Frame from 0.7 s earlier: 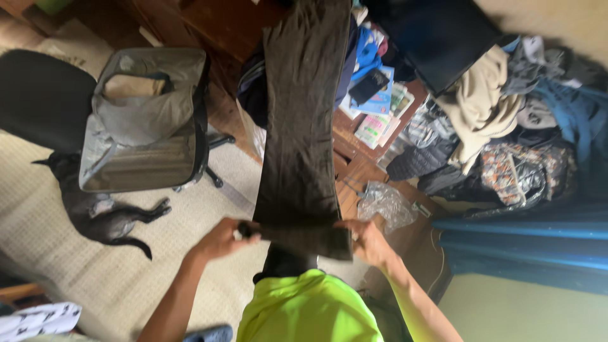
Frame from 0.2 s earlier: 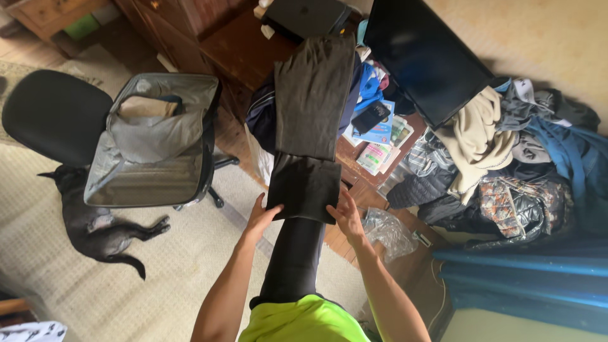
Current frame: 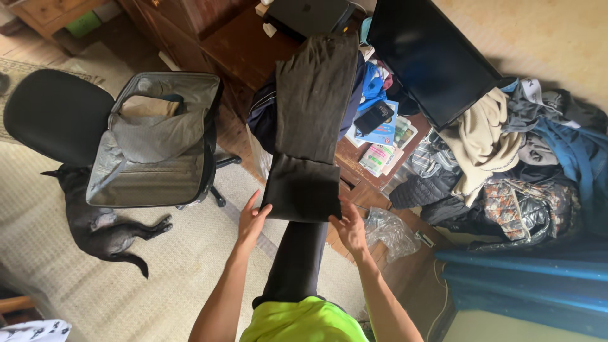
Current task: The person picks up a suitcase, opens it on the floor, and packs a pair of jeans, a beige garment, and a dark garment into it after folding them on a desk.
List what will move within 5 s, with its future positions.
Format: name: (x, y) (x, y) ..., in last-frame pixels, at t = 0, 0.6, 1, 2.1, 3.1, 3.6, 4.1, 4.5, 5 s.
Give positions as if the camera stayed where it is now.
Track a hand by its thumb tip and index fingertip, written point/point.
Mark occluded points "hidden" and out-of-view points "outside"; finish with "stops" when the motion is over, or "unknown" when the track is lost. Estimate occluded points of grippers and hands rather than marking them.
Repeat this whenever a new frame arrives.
dark olive-brown trousers: (310, 133) (310, 138) (308, 134) (318, 121) (326, 108) (323, 109) (334, 114) (332, 107) (232, 166)
left hand: (271, 207)/(260, 192) (268, 232)/(268, 216) (264, 227)/(268, 215) (291, 170)/(279, 168) (281, 120)/(294, 126) (306, 86)/(294, 91) (323, 96)/(308, 92) (301, 110)/(299, 102) (201, 171)/(201, 161)
right hand: (330, 215)/(341, 193) (340, 238)/(341, 216) (341, 237)/(338, 220) (334, 170)/(335, 161) (387, 129)/(360, 133) (356, 97)/(361, 102) (360, 114)/(368, 122) (365, 102)/(365, 92) (263, 135)/(258, 138)

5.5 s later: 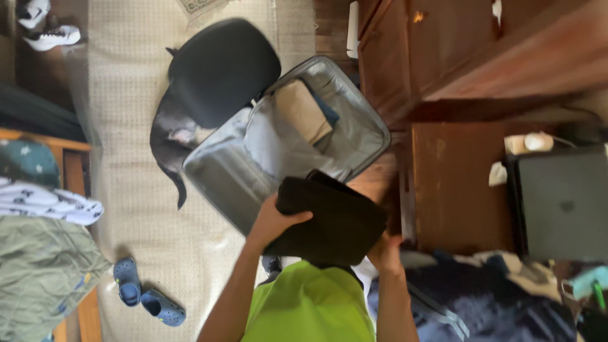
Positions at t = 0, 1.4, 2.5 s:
dark olive-brown trousers: (330, 220) (338, 123) (331, 151)
left hand: (309, 216)/(301, 195) (340, 170)/(330, 177) (327, 174)/(324, 170)
right hand: (380, 225)/(371, 213) (344, 106)/(344, 98) (341, 139)/(342, 139)

